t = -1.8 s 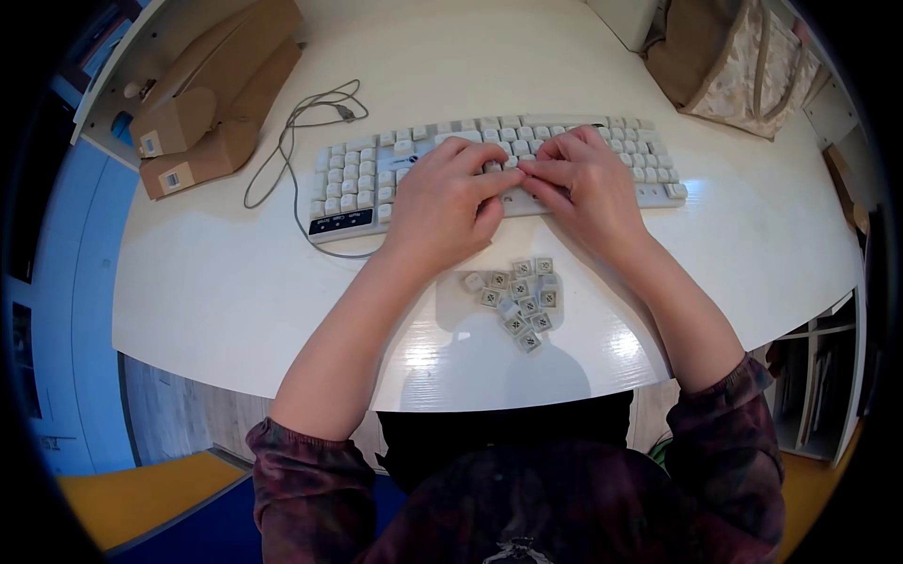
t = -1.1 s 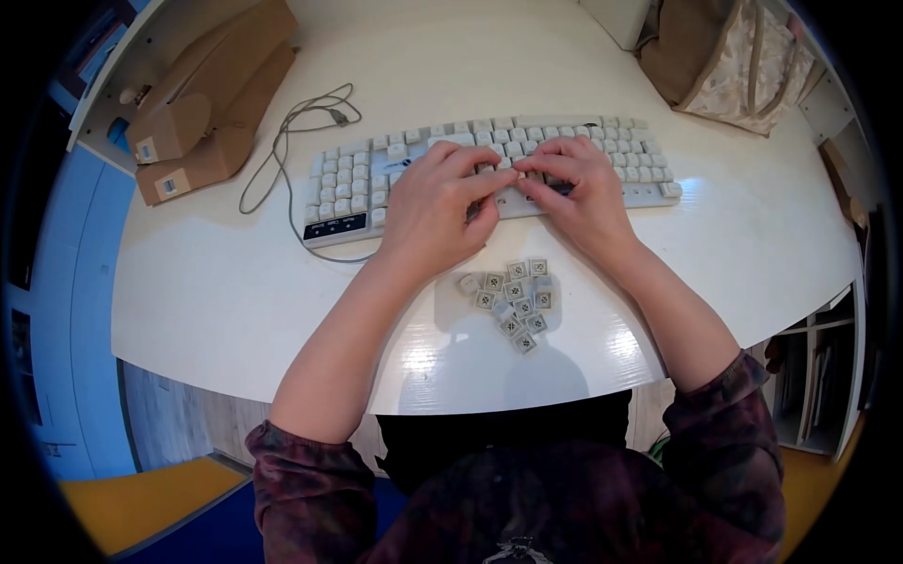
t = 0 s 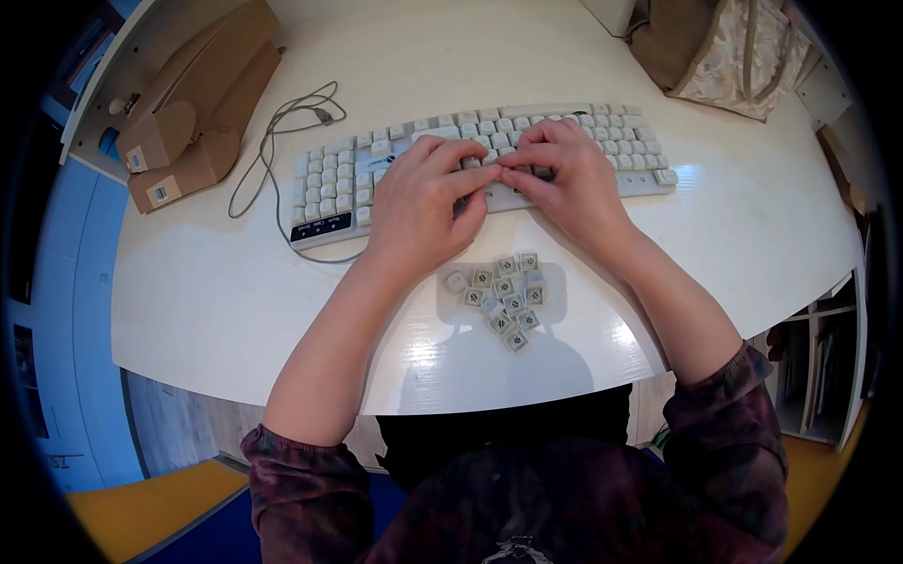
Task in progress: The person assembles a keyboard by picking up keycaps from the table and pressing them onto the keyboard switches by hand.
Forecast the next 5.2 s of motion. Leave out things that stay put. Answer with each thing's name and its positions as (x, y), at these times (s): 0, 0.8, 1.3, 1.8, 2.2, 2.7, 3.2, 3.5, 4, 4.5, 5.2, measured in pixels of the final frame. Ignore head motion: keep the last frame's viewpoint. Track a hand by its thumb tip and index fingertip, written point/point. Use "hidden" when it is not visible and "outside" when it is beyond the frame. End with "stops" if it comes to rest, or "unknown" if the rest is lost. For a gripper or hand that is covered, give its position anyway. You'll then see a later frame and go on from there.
white keycap: (498, 169) (475, 209) (460, 235) (489, 170) (501, 171) (501, 173) (503, 170) (503, 176) (504, 162) (504, 159) (505, 144)
left hand: (477, 192)/(489, 175) (476, 194)/(494, 176) (463, 231)/(453, 212) (480, 178)/(480, 166) (487, 184)/(488, 162) (489, 190)/(493, 162) (491, 184)/(491, 158) (495, 194)/(491, 176) (494, 180)/(497, 139) (493, 174)/(496, 139) (488, 160)/(495, 125)
right hand: (511, 176)/(512, 164) (515, 178)/(515, 166) (519, 182)/(509, 165) (517, 182)/(504, 160) (512, 185)/(505, 156) (512, 188)/(511, 163) (513, 185)/(508, 154) (516, 184)/(506, 163) (512, 179)/(508, 152) (513, 177)/(502, 149) (513, 161)/(509, 136)

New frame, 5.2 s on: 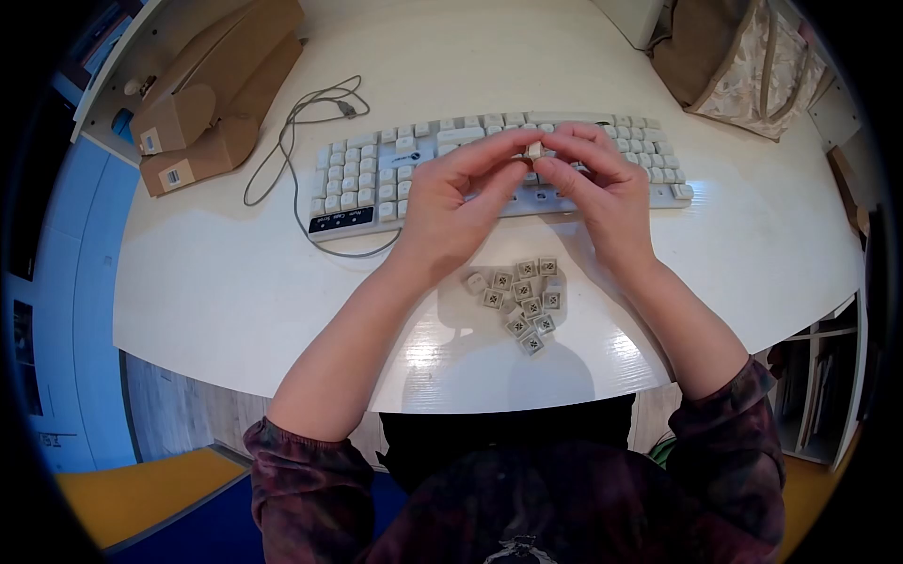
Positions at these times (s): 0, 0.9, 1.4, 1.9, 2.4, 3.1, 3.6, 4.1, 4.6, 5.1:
white keycap: (535, 149) (511, 170) (505, 175) stops
left hand: (517, 164)/(526, 130) (501, 173)/(472, 133) (479, 178)/(476, 138) (486, 180)/(477, 138) stops
right hand: (542, 167)/(538, 142) (521, 183)/(517, 172) (531, 200)/(517, 170) (519, 186)/(513, 168) stops

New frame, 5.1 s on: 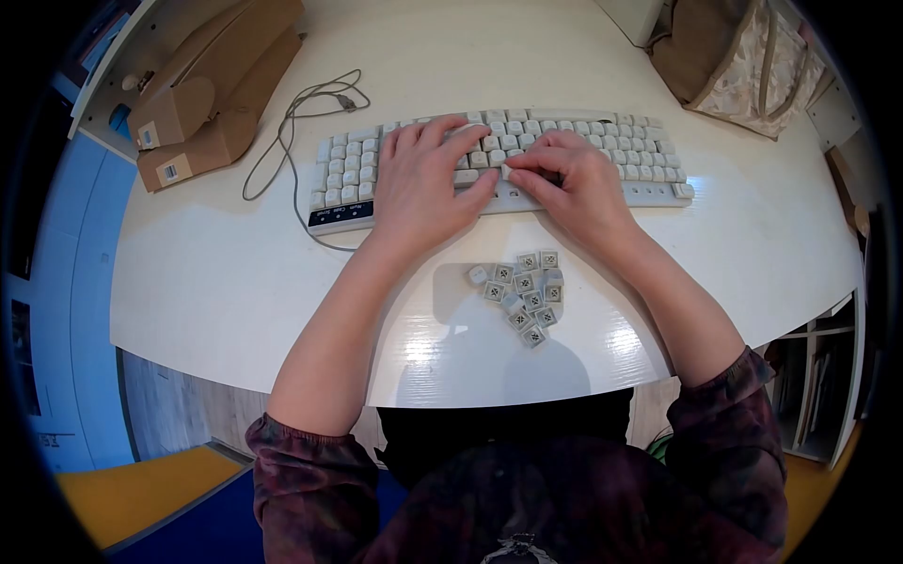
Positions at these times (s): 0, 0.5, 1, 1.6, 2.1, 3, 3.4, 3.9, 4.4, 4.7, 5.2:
white keycap: (478, 274) (478, 274) (478, 274) (478, 274) (478, 274) (478, 274) (486, 266) (528, 170) (533, 167) (536, 163) (539, 163)
left hand: (488, 175)/(478, 130) (504, 171)/(477, 123) (505, 169)/(482, 123) (502, 168)/(480, 124) (501, 170)/(482, 127) (486, 262)/(489, 231) (477, 282)/(482, 256) (513, 177)/(531, 162) (524, 189)/(531, 153) (521, 186)/(531, 149) (522, 187)/(536, 147)
right hand: (519, 177)/(518, 166) (521, 180)/(523, 169) (519, 178)/(520, 166) (520, 175)/(521, 163) (517, 176)/(518, 165) (529, 175)/(527, 162) (530, 173)/(527, 157) (547, 171)/(533, 148) (553, 175)/(539, 142) (549, 178)/(539, 143) (551, 177)/(547, 144)

